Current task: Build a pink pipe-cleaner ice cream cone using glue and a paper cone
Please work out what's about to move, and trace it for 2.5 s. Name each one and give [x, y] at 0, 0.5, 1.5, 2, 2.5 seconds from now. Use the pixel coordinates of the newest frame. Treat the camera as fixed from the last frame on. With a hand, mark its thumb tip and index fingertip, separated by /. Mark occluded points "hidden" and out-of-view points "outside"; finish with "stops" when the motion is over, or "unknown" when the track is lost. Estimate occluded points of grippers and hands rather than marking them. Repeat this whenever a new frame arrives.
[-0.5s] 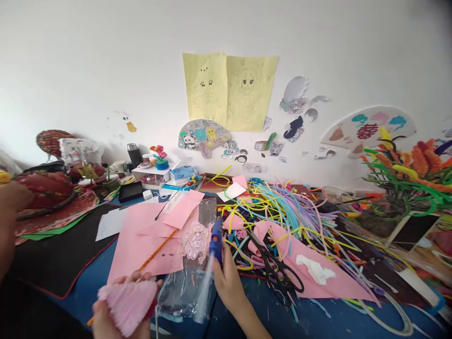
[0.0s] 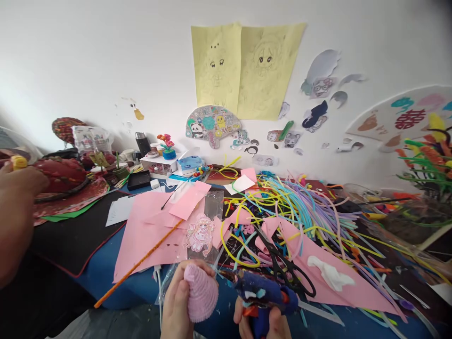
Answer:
pink pipe-cleaner cone: [201, 293] [218, 301] [218, 299] [216, 292] [226, 298]
blue hot glue gun: [266, 294] [272, 311] [272, 324] [275, 311] [278, 299]
left hand: [188, 274]/[201, 272] [201, 294]/[215, 282] [204, 311]/[213, 285] [204, 301]/[211, 280] [214, 302]/[223, 279]
right hand: [275, 310]/[237, 321] [286, 328]/[249, 307] [262, 337]/[257, 328] unknown

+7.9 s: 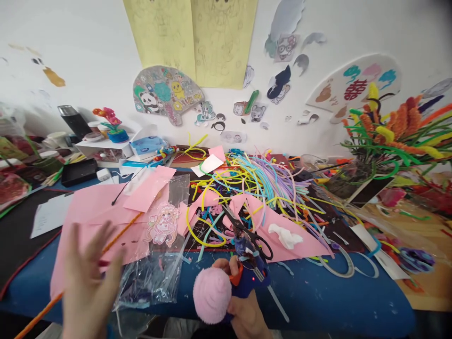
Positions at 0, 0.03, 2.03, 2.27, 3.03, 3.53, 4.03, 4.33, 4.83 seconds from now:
pink pipe-cleaner cone: [212, 295] [210, 290] [212, 283] [210, 284] [216, 280] [218, 279] [209, 271] [191, 261] [175, 264]
blue hot glue gun: [249, 266] [249, 265] hidden hidden [259, 313] [258, 278] [248, 268] [249, 287] [237, 296]

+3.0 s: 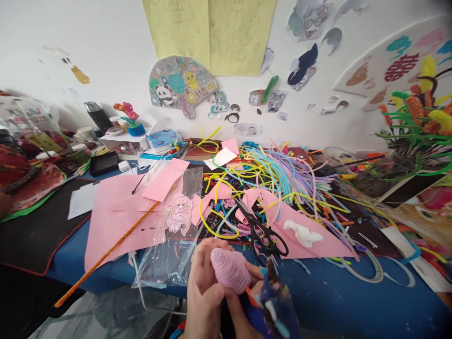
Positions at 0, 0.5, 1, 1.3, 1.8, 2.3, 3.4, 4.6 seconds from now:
pink pipe-cleaner cone: [230, 269] [232, 269] [223, 261] [205, 249] [191, 251] [192, 253] [192, 252] [110, 262]
blue hot glue gun: [274, 306] [276, 273] [262, 262] [261, 281] [247, 287] [242, 282] [244, 282] [179, 222]
left hand: [216, 274]/[213, 246] [151, 243]/[138, 243] [230, 279]/[223, 244] [215, 262]/[193, 235] [203, 259]/[182, 244] [205, 261]/[185, 246] [204, 261]/[183, 245] [122, 263]/[124, 242]
right hand: [226, 286]/[238, 278] [243, 274]/[244, 266] [236, 269]/[232, 257] [237, 274]/[232, 285] [229, 282]/[225, 290] [226, 277]/[223, 291] [229, 279]/[222, 283] [178, 235]/[187, 221]

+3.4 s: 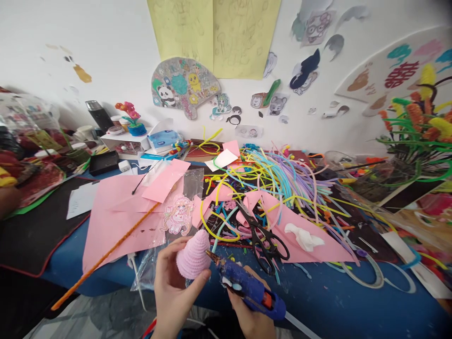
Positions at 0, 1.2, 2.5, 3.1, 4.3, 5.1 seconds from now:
pink pipe-cleaner cone: [194, 255] [111, 265] [216, 237] [222, 250] [230, 265] [226, 270]
blue hot glue gun: [249, 287] [181, 225] [175, 236] stops
pink pipe cleaner: hidden hidden [298, 176] [266, 259] [257, 250] [251, 234]
left hand: [206, 264]/[185, 247] [123, 266]/[125, 244] [227, 248]/[216, 225] [237, 265]/[228, 229] [248, 278]/[240, 253] [228, 274]/[232, 260]
right hand: [231, 284]/[223, 287] [179, 237]/[188, 222] [309, 171]/[311, 173] [272, 250]/[261, 247] [256, 267]/[250, 270] [253, 263]/[238, 264]

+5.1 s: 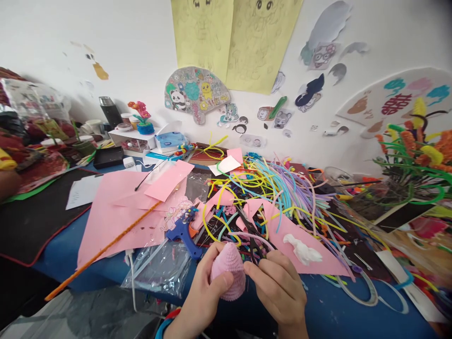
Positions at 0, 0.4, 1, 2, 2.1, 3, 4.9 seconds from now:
pink pipe-cleaner cone: [229, 271] [226, 272] [224, 271] [226, 292] [226, 292] [221, 278] [228, 236]
black scissors: [252, 234] [252, 234] [252, 234] [252, 234] [252, 234] [256, 238] [255, 269]
pink pipe cleaner: [254, 237] [254, 235] [254, 234] [247, 269] [248, 269] [245, 245] [242, 213]
left hand: [232, 273]/[234, 262] [232, 276]/[232, 261] [219, 264]/[223, 258] [217, 278]/[229, 273] [219, 280]/[229, 275] [219, 267]/[220, 266] [223, 229]/[218, 215]
right hand: [255, 266]/[241, 266] [253, 267]/[241, 269] [248, 267]/[236, 271] [235, 276]/[236, 271] [236, 278]/[237, 274] [253, 247]/[249, 241] [254, 299]/[255, 299]

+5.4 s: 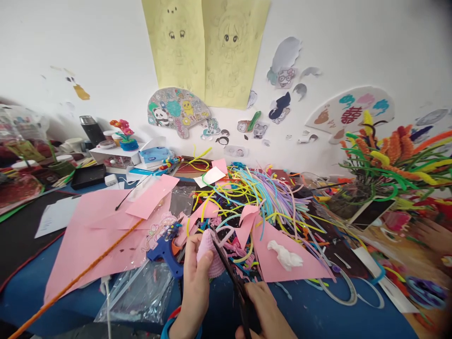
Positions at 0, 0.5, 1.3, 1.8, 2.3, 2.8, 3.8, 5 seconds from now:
pink pipe-cleaner cone: [210, 254] [212, 254] [213, 255] [214, 258] [213, 258] [212, 258] [219, 271] [222, 282]
black scissors: [236, 281] [237, 282] [236, 278] [238, 285] [238, 287] [242, 246] [233, 233] [233, 233]
pink pipe cleaner: [227, 229] [212, 217] [222, 217] hidden hidden hidden hidden hidden
right hand: [247, 325]/[240, 313] [241, 314]/[243, 318] [239, 304]/[244, 309] [231, 317]/[239, 310] [234, 309]/[244, 318] [242, 277]/[247, 255] [232, 261]/[229, 264] [247, 288]/[246, 290]

